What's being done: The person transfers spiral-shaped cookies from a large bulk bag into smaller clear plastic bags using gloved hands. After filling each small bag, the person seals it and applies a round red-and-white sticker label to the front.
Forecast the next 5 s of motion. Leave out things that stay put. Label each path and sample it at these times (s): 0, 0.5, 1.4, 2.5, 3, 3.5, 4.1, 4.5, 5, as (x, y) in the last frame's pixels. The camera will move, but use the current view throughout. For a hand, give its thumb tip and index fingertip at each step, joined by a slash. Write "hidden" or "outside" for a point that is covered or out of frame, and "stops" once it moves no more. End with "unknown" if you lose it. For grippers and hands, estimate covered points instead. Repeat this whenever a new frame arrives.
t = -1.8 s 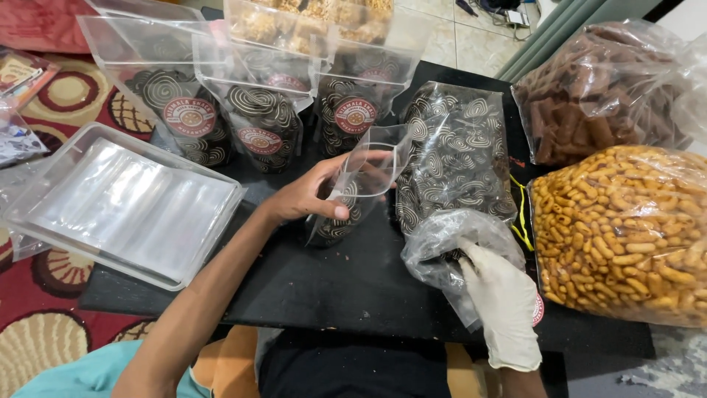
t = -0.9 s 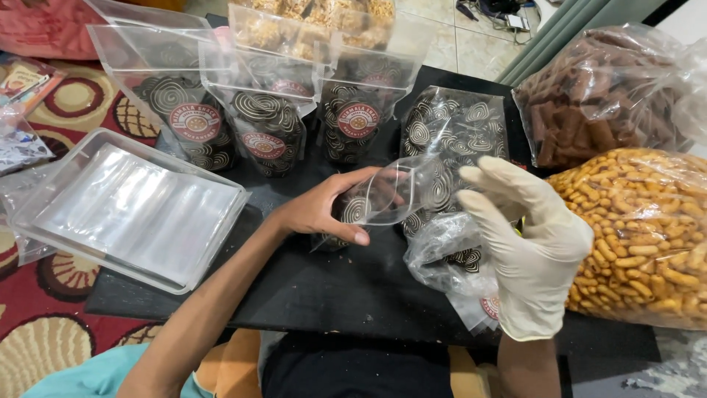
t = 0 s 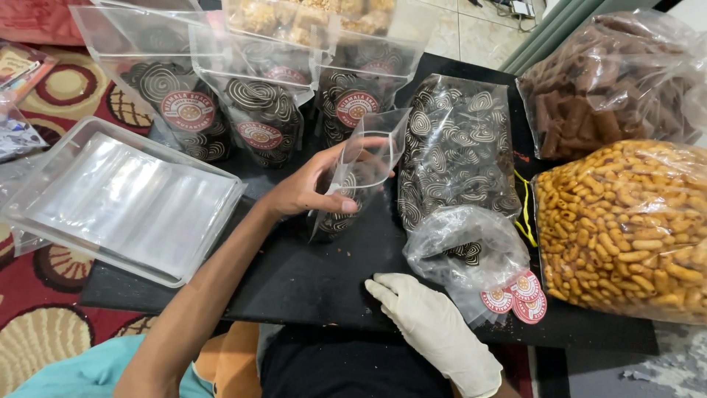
small clear zip pouch: (356, 177) (360, 182) (361, 187) (359, 182) (356, 178) (366, 198) (363, 180) (348, 176) (350, 173)
dark spiral cookie: (390, 286) (394, 295) (414, 161) hidden hidden hidden hidden hidden hidden
left hand: (356, 208)/(386, 142) (359, 219)/(393, 152) (361, 226)/(395, 157) (357, 216)/(389, 146) (357, 223)/(387, 143) (365, 249)/(400, 159) (362, 223)/(391, 149) (348, 190)/(380, 136) (350, 204)/(377, 129)
right hand: (392, 304)/(370, 282) (392, 311)/(378, 275) (428, 158)/(443, 152) (448, 254)/(445, 236) (491, 264)/(490, 249) (431, 190)/(424, 182) (458, 269)/(451, 249) (441, 258)/(439, 248) (449, 262)/(435, 248)

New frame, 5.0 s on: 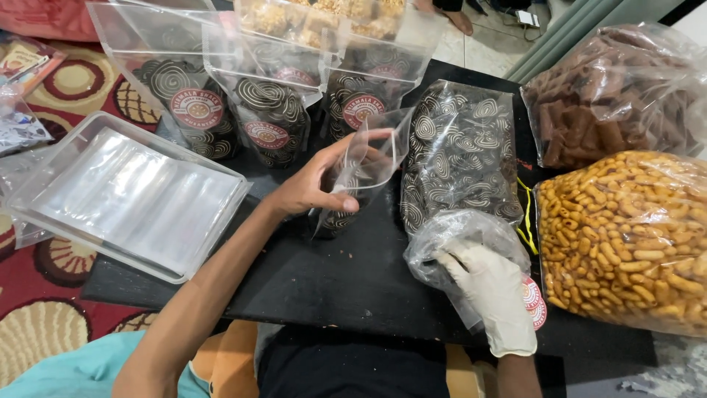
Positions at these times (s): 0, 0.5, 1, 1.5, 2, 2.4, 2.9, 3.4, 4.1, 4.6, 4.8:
small clear zip pouch: (358, 175) (362, 175) (364, 175) (366, 179) (368, 194) (358, 174) (365, 176) (373, 194) (370, 189) (370, 184) (367, 183)
left hand: (357, 206)/(386, 132) (358, 216)/(392, 139) (358, 217)/(393, 140) (351, 226)/(394, 145) (357, 244)/(398, 157) (362, 212)/(389, 138) (360, 213)/(390, 142) (360, 253)/(401, 159) (359, 244)/(397, 151) (361, 237)/(397, 151) (359, 238)/(396, 152)
right hand: (451, 267)/(438, 253) (451, 263)/(445, 252) (452, 253)/(454, 251) (509, 263)/(507, 252) (409, 171)/(397, 161) (470, 247)/(461, 233) (455, 259)/(460, 250) (486, 246)/(508, 225) (467, 256)/(459, 237) (444, 253)/(457, 250) (445, 256)/(461, 249)

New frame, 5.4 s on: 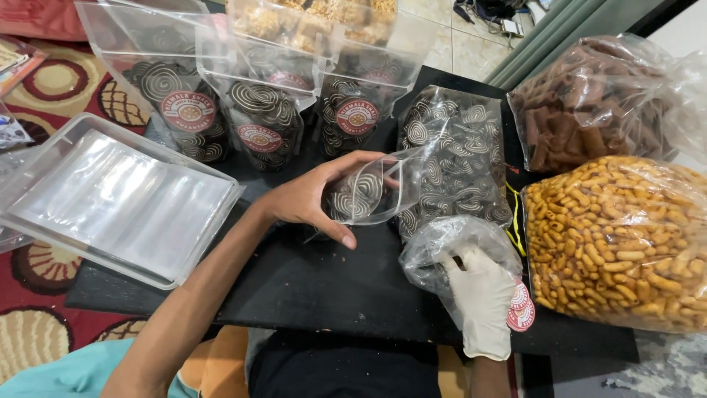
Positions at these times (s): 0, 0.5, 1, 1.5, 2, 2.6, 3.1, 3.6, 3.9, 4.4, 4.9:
dark spiral cookie: hidden hidden hidden hidden hidden (462, 269) (462, 230) hidden hidden hidden hidden
left hand: (354, 247)/(392, 160) (352, 247)/(392, 161) (352, 250)/(391, 159) (354, 246)/(392, 157) (353, 245)/(391, 158) (353, 247)/(391, 158) (352, 255)/(394, 163) (351, 252)/(391, 158) (352, 232)/(386, 144) (349, 234)/(387, 149) (349, 243)/(391, 159)
right hand: (441, 255)/(449, 250) (487, 268)/(490, 250) (439, 203)/(420, 184) (446, 269)/(447, 251) (438, 267)/(437, 261) (457, 271)/(451, 255) (490, 243)/(487, 225) (436, 194)/(418, 171) (464, 266)/(454, 247) (457, 272)/(450, 259) (480, 282)/(468, 259)

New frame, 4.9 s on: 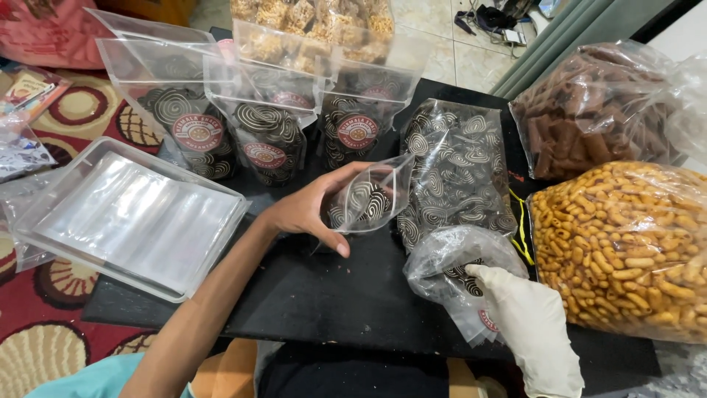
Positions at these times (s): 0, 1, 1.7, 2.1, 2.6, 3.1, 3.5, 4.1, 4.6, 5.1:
dark spiral cookie: hidden hidden hidden (458, 276) (472, 220) hidden hidden hidden hidden hidden
right hand: (486, 290)/(473, 268) (409, 222)/(413, 189) (474, 277)/(455, 253) (459, 282)/(460, 260) (478, 241)/(487, 224) (456, 236)/(449, 219) (451, 279)/(453, 261) (446, 261)/(450, 263) (485, 271)/(488, 284) (474, 190)/(480, 184)

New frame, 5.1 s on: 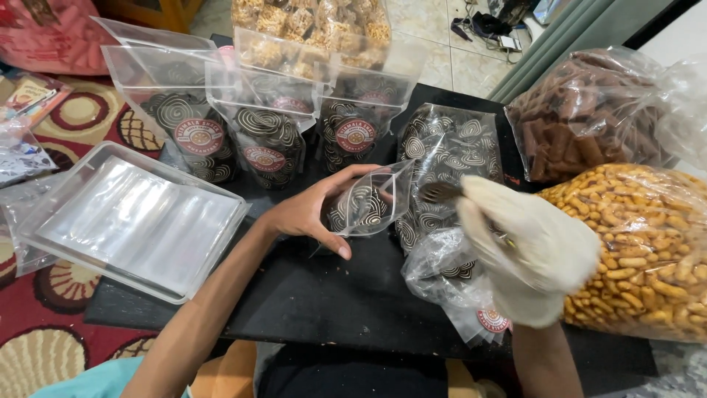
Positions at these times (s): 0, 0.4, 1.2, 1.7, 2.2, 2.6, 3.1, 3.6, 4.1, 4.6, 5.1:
small clear zip pouch: (363, 205) (362, 204) (348, 194) (349, 203) (356, 197) (353, 194) (361, 191) (357, 198) stops
dark spiral cookie: (440, 192) (362, 204) (348, 186) hidden hidden hidden hidden hidden hidden hidden hidden
left hand: (348, 257)/(384, 171) (347, 254)/(382, 170) (348, 229)/(374, 160) (348, 204)/(361, 163) (323, 195)/(323, 192) (311, 198)/(319, 195) (315, 201)/(322, 196) (314, 205)/(319, 200) (317, 211)/(321, 206) (316, 216)/(320, 209) (314, 208)/(320, 204)
right hand: (468, 190)/(473, 185) (463, 207)/(463, 200) (454, 285)/(447, 262) (397, 203)/(399, 176) (388, 196)/(389, 190) (388, 200)/(389, 192) (395, 194)/(396, 185) (393, 208)/(395, 196) (392, 217)/(394, 204) (392, 203)/(394, 193) (391, 206)/(394, 199)

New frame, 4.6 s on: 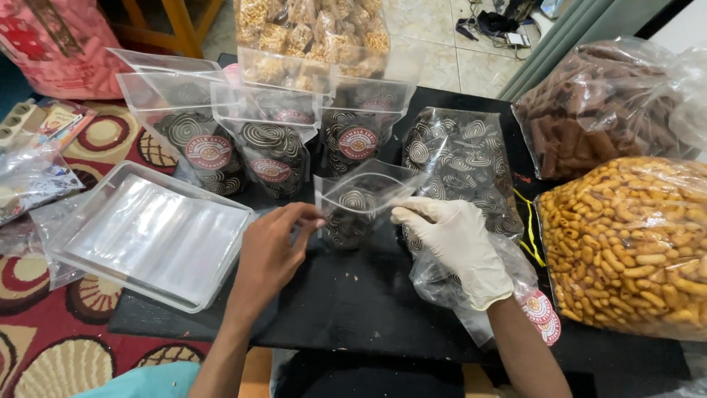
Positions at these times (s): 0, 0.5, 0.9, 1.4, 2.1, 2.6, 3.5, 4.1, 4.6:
small clear zip pouch: (357, 203) (361, 206) (362, 208) (366, 202) (365, 225) (352, 208) (334, 212) (323, 217) (330, 222)
dark spiral cookie: hidden hidden hidden hidden hidden hidden (460, 281) (459, 233) hidden
left hand: (317, 224)/(321, 217) (315, 216)/(321, 212) (321, 220)/(326, 214) (321, 217)/(326, 210) (359, 289)/(371, 169) (360, 231)/(382, 164) (309, 252)/(366, 175) (299, 241)/(362, 180) (304, 253)/(356, 191)
right hand: (393, 208)/(395, 198) (392, 212)/(395, 204) (395, 220)/(397, 213) (400, 213)/(400, 204) (374, 211)/(372, 201) (448, 269)/(441, 252) (468, 290)/(457, 266) (463, 229)/(469, 211) (337, 181)/(328, 166)

